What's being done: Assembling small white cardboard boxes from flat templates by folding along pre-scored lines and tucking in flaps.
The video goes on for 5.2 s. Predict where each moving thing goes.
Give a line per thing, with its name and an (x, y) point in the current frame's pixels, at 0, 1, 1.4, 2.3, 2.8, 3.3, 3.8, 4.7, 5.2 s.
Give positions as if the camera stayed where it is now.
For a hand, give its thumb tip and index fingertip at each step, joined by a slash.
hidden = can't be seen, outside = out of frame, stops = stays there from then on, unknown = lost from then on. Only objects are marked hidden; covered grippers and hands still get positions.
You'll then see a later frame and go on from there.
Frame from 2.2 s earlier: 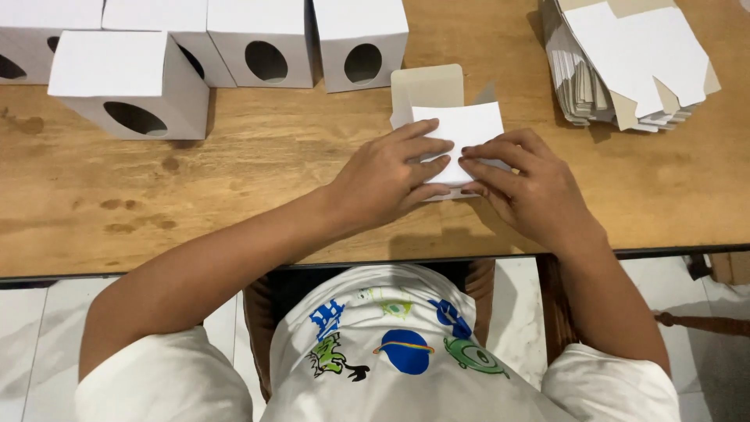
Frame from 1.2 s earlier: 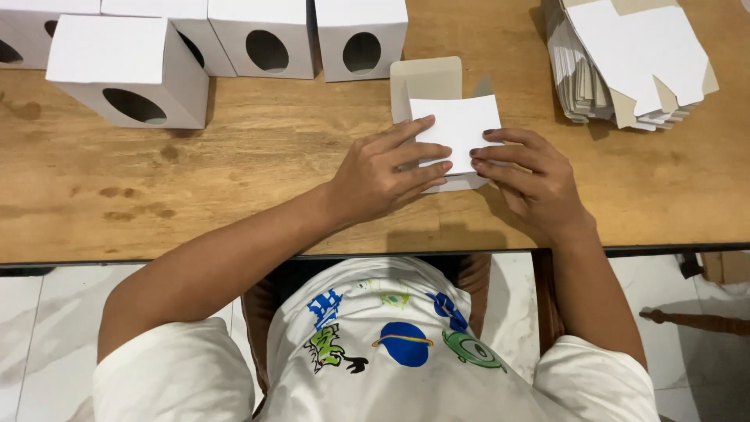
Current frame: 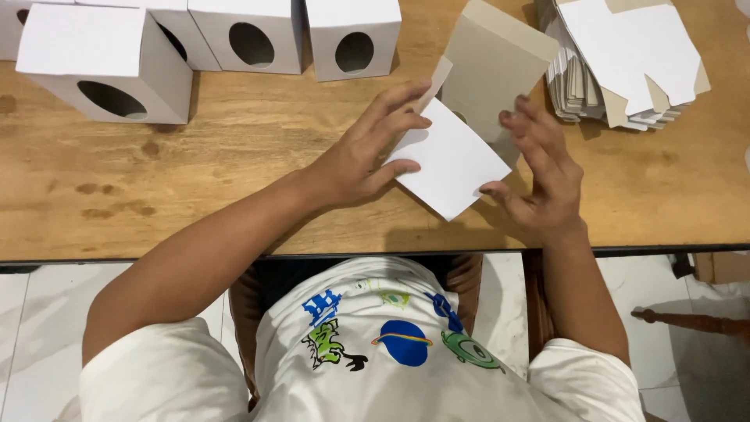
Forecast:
white cardboard box with oval window: (463, 135) (465, 116) (461, 120) (457, 123) (463, 55) (475, 89) (437, 105) stops
left hand: (422, 164)/(432, 124) (451, 173)/(439, 164) (441, 169)/(439, 169) (392, 104)/(421, 93) (419, 129)/(416, 87) (475, 121)/(437, 87) (435, 118)/(413, 90) (440, 126)/(404, 112) (413, 108)/(404, 87)
right hand: (479, 187)/(513, 128) (466, 157)/(457, 163) (478, 151)/(466, 166) (468, 170)/(502, 124) (480, 131)/(508, 82) (492, 84)/(493, 98) (436, 156)/(443, 118) (449, 118)/(462, 126) (467, 120)/(474, 101)

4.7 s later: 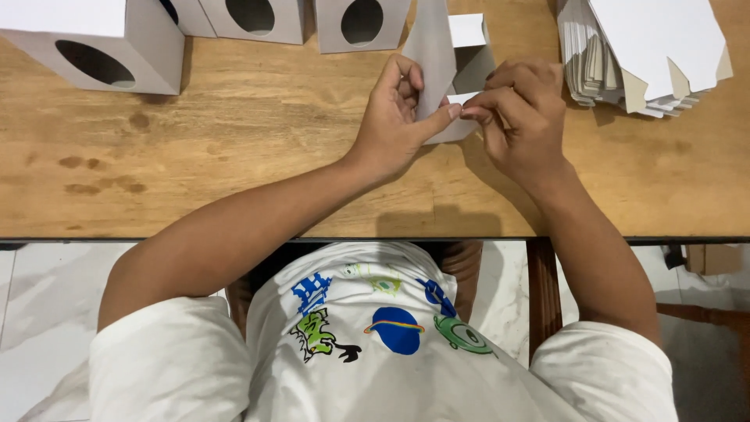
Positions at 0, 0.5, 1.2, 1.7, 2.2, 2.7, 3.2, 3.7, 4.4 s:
white cardboard box with oval window: (451, 80) (451, 83) (456, 121) (461, 134) (462, 140) (458, 102) (452, 138) (444, 139) (448, 123)
left hand: (455, 106)/(417, 90) (426, 86)/(417, 63) (439, 94)/(441, 75) (417, 124)/(438, 104) (452, 122)/(449, 93) (467, 134)/(465, 118) (450, 80)/(449, 91) (440, 165)/(460, 122) (454, 154)/(451, 139)
right hand: (465, 98)/(477, 107) (485, 101)/(492, 81) (505, 83)/(505, 73) (544, 102)/(502, 97) (499, 116)/(496, 86) (488, 102)/(486, 109) (501, 128)/(493, 100) (479, 119)/(475, 106) (456, 151)/(455, 140)

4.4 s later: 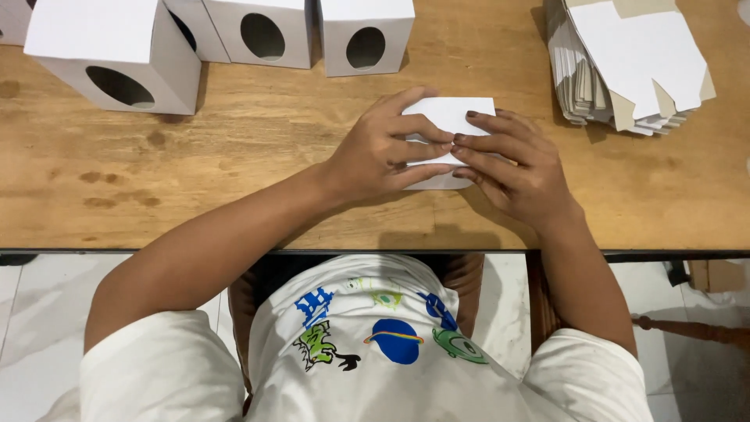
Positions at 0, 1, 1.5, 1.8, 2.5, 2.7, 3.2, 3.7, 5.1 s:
white cardboard box with oval window: (448, 141) (448, 135) (446, 137) (445, 115) (444, 105) (439, 104) (437, 104) (471, 52) hidden
left hand: (453, 170)/(451, 156) (430, 188)/(444, 104) (432, 159)/(451, 137) (428, 135)/(424, 115) (426, 123)/(433, 112) (421, 120)/(426, 126) (418, 121)/(417, 116) (378, 83)/(372, 73) (362, 80)/(352, 77)
right hand: (456, 166)/(454, 156) (481, 141)/(470, 144) (465, 171)/(459, 165) (537, 129)/(502, 116) (465, 141)/(464, 116) (479, 123)/(468, 120) (458, 133)/(453, 98) (489, 73)/(485, 37) unknown

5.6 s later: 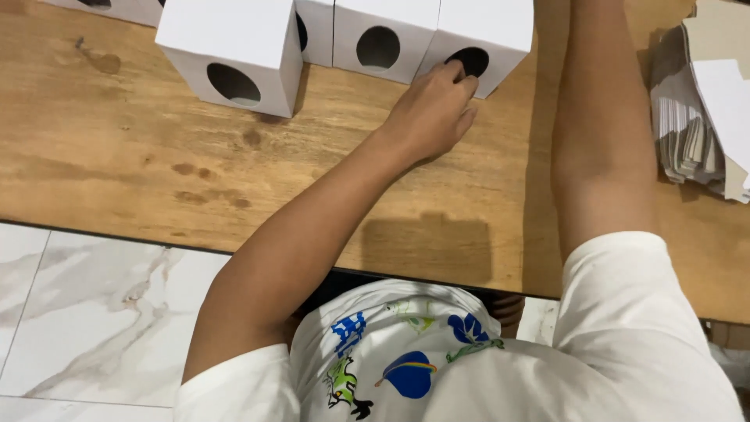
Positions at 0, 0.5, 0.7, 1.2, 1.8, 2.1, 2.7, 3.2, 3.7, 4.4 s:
white cardboard box with oval window: hidden (596, 51) (582, 98) (378, 104) (288, 53) (317, 55) stops
white die-cut cardboard box template: (727, 117) (727, 117) (727, 117) (727, 117) (727, 117) (727, 117) (727, 117) outside outside (572, 150)
left hand: (473, 108)/(464, 102) (466, 115)/(462, 109) (443, 129)/(463, 125) (282, 156)/(271, 159) (260, 123)/(226, 109) (388, 204)/(368, 182) (604, 228)/(606, 214) (593, 220)/(588, 209) (619, 211)/(625, 184) (548, 127)/(554, 96)

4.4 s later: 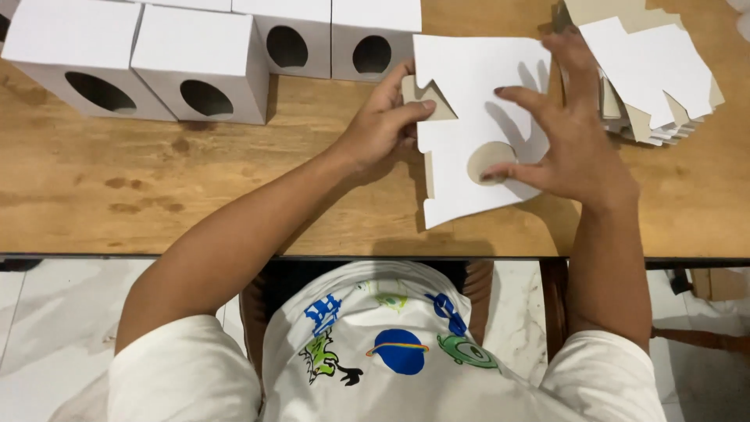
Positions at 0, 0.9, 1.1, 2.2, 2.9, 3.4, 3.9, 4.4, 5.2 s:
white die-cut cardboard box template: (480, 127) (487, 180) (476, 166) (469, 169) (456, 177) (473, 178) (468, 166) (457, 172) (519, 155)
left hand: (434, 105)/(436, 77) (452, 143)/(446, 102) (445, 144)/(436, 92) (441, 131)/(457, 108) (455, 136)/(453, 122) (444, 156)/(454, 127) (451, 136)/(438, 138) (446, 136)/(436, 137) (484, 146)/(520, 169)
right hand: (485, 168)/(504, 90) (479, 196)/(460, 117) (483, 164)/(477, 103) (514, 139)/(480, 105) (458, 154)/(459, 124) (464, 138)/(467, 139) (487, 128)/(488, 129) (479, 124)/(484, 128) (552, 86)/(547, 70)

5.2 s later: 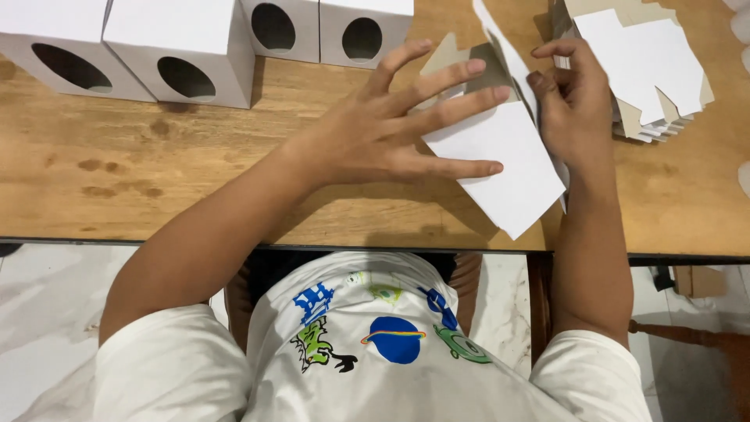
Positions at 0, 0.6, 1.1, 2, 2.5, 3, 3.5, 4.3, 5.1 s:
white die-cut cardboard box template: (498, 138) (464, 122) (451, 117) (453, 100) (455, 113) (483, 99) (440, 114) (461, 114) (449, 134)
left hand: (470, 135)/(505, 160) (465, 126)/(435, 102) (433, 108)/(430, 127) (450, 116)/(432, 134) (456, 121)/(443, 126) (370, 68)/(409, 8) (415, 82)/(423, 78) (447, 133)/(457, 127) (419, 74)/(419, 76)
right hand: (543, 77)/(538, 60) (470, 139)/(482, 124) (477, 118)/(469, 135) (534, 82)/(512, 106) (472, 143)/(471, 118) (543, 101)/(520, 108) (491, 171)/(480, 139) (477, 123)/(463, 122) (478, 191)/(472, 137)

